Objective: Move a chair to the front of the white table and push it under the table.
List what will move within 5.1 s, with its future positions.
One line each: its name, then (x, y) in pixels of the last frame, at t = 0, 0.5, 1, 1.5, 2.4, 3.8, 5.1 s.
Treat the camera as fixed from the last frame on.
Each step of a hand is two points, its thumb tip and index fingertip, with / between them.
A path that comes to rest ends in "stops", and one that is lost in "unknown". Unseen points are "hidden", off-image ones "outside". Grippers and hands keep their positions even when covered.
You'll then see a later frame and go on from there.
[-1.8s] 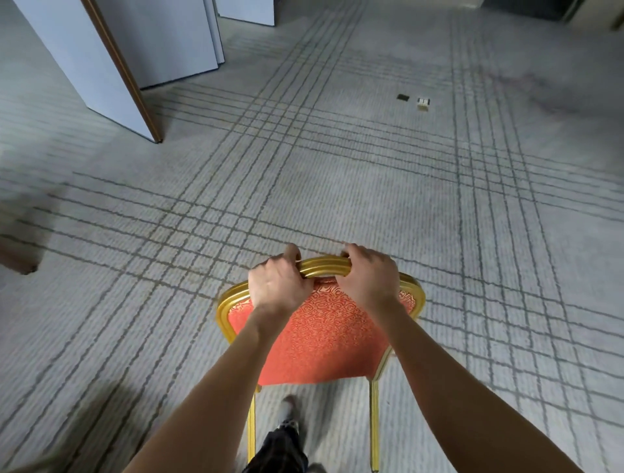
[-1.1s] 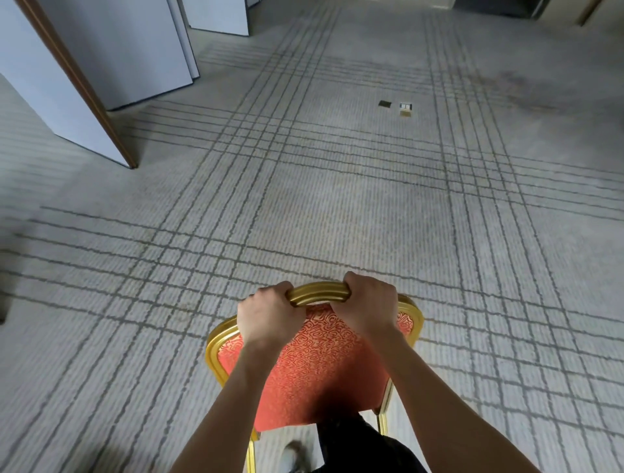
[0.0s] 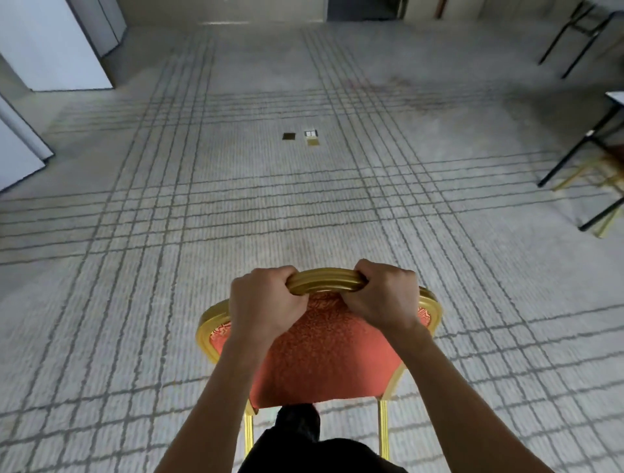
red banquet chair with gold frame: (320, 351) (336, 193) (367, 114) (373, 69) (417, 23) outside outside
left hand: (302, 289)/(295, 290) (333, 145)/(330, 144) (364, 83)/(363, 81) (373, 44)/(372, 45) (418, 5)/(414, 6) outside outside
right hand: (350, 282)/(365, 289) (368, 150)/(380, 156) (389, 84)/(398, 91) (394, 49)/(401, 51) (433, 10)/(439, 12) outside outside

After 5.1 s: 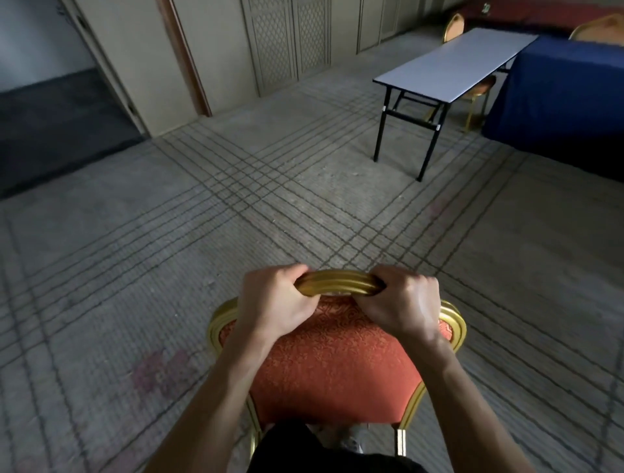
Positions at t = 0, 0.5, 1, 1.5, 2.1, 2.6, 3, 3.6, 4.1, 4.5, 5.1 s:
red banquet chair with gold frame: (333, 363) (309, 196) (309, 123) (314, 77) (296, 46) (305, 35) (311, 23) (320, 11) (342, 7) (359, 4) outside
left hand: (315, 288)/(303, 283) (298, 162)/(293, 158) (304, 96)/(300, 95) (307, 64)/(299, 59) (294, 32)/(288, 32) (303, 24)/(299, 20) (310, 15)/(305, 10) (323, 3)/(321, 1) outside outside outside
right hand: (363, 290)/(381, 291) (328, 157)/(338, 158) (326, 95)/(334, 96) (324, 58)/(330, 61) (307, 29)/(312, 32) (314, 23)/(318, 24) (320, 14)/(323, 14) (332, 2)/(334, 3) outside/(357, 1) outside outside

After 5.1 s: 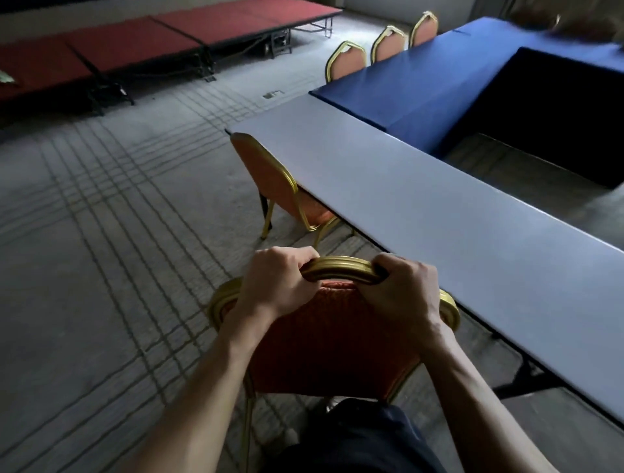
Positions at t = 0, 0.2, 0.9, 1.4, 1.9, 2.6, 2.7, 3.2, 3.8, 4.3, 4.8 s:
red banquet chair with gold frame: (329, 341) (332, 301) (362, 213) (364, 175) (355, 178) (329, 211) (322, 216) (296, 246) (267, 261) (263, 259) (276, 264)
left hand: (316, 270)/(316, 266) (327, 234)/(327, 232) (365, 178)/(368, 172) (370, 151)/(373, 147) (359, 163)/(363, 160) (330, 192)/(338, 194) (322, 200)/(329, 203) (271, 253)/(287, 250) (240, 270)/(255, 267) (236, 258)/(241, 270) (259, 254)/(260, 265)
right hand: (361, 275)/(379, 278) (365, 244)/(378, 245) (395, 184)/(405, 192) (397, 166)/(402, 165) (380, 173)/(385, 177) (345, 198)/(354, 206) (336, 204)/(344, 213) (279, 258)/(287, 258) (253, 288)/(275, 278) (240, 286)/(254, 286) (290, 288)/(283, 291)

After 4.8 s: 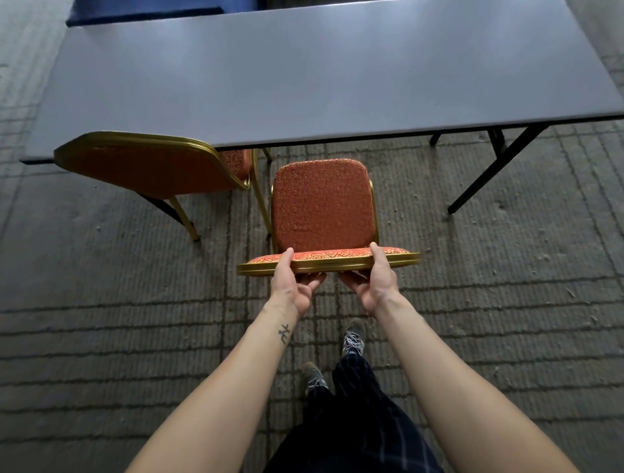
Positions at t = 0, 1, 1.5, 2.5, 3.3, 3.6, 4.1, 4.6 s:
red banquet chair with gold frame: (325, 239) (319, 168) (310, 146) (306, 137) (317, 153) (317, 153) hidden hidden
left hand: (298, 248)/(301, 256) (291, 170)/(295, 177) (284, 134)/(287, 138) (295, 112)/(316, 134) (614, 153)/(620, 171) outside outside outside
right hand: (367, 244)/(357, 255) (352, 158)/(344, 172) (342, 122)/(337, 138) (341, 117)/(329, 131) outside outside outside outside

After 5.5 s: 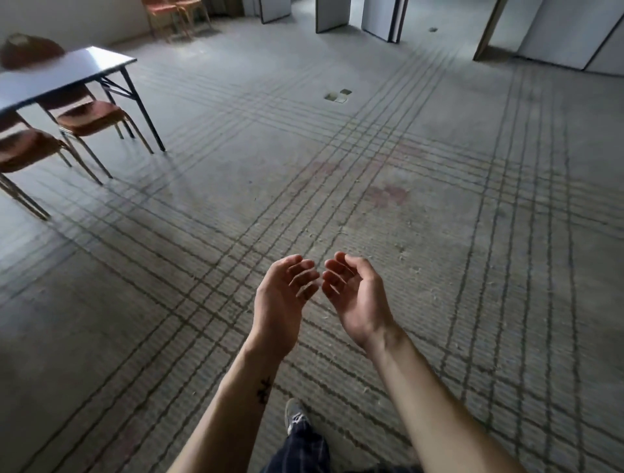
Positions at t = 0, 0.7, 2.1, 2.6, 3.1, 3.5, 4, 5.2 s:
left hand: (292, 262)/(302, 258) (293, 105)/(298, 102) (259, 2)/(262, 3) outside outside outside outside outside
right hand: (344, 257)/(334, 258) (327, 108)/(322, 105) (279, 4)/(278, 2) outside outside outside outside outside

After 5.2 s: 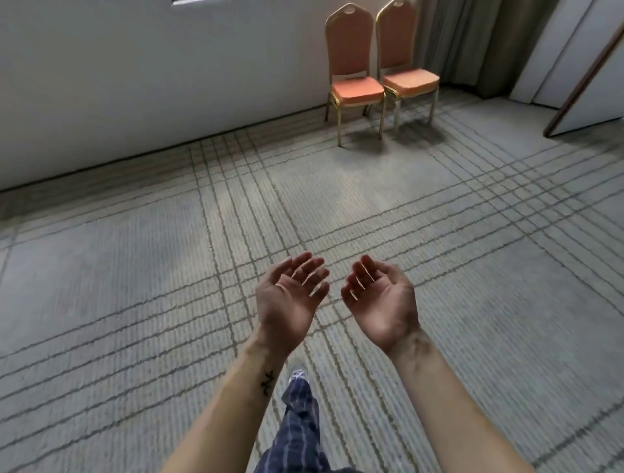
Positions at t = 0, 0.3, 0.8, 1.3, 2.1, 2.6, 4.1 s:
left hand: (296, 262)/(314, 259) (281, 156)/(294, 155) (287, 90)/(297, 90) (285, 40)/(292, 40) (277, 11)/(283, 11) outside outside
right hand: (367, 262)/(360, 260) (334, 157)/(328, 156) (323, 88)/(320, 85) (315, 35)/(312, 35) (296, 7)/(293, 7) outside outside

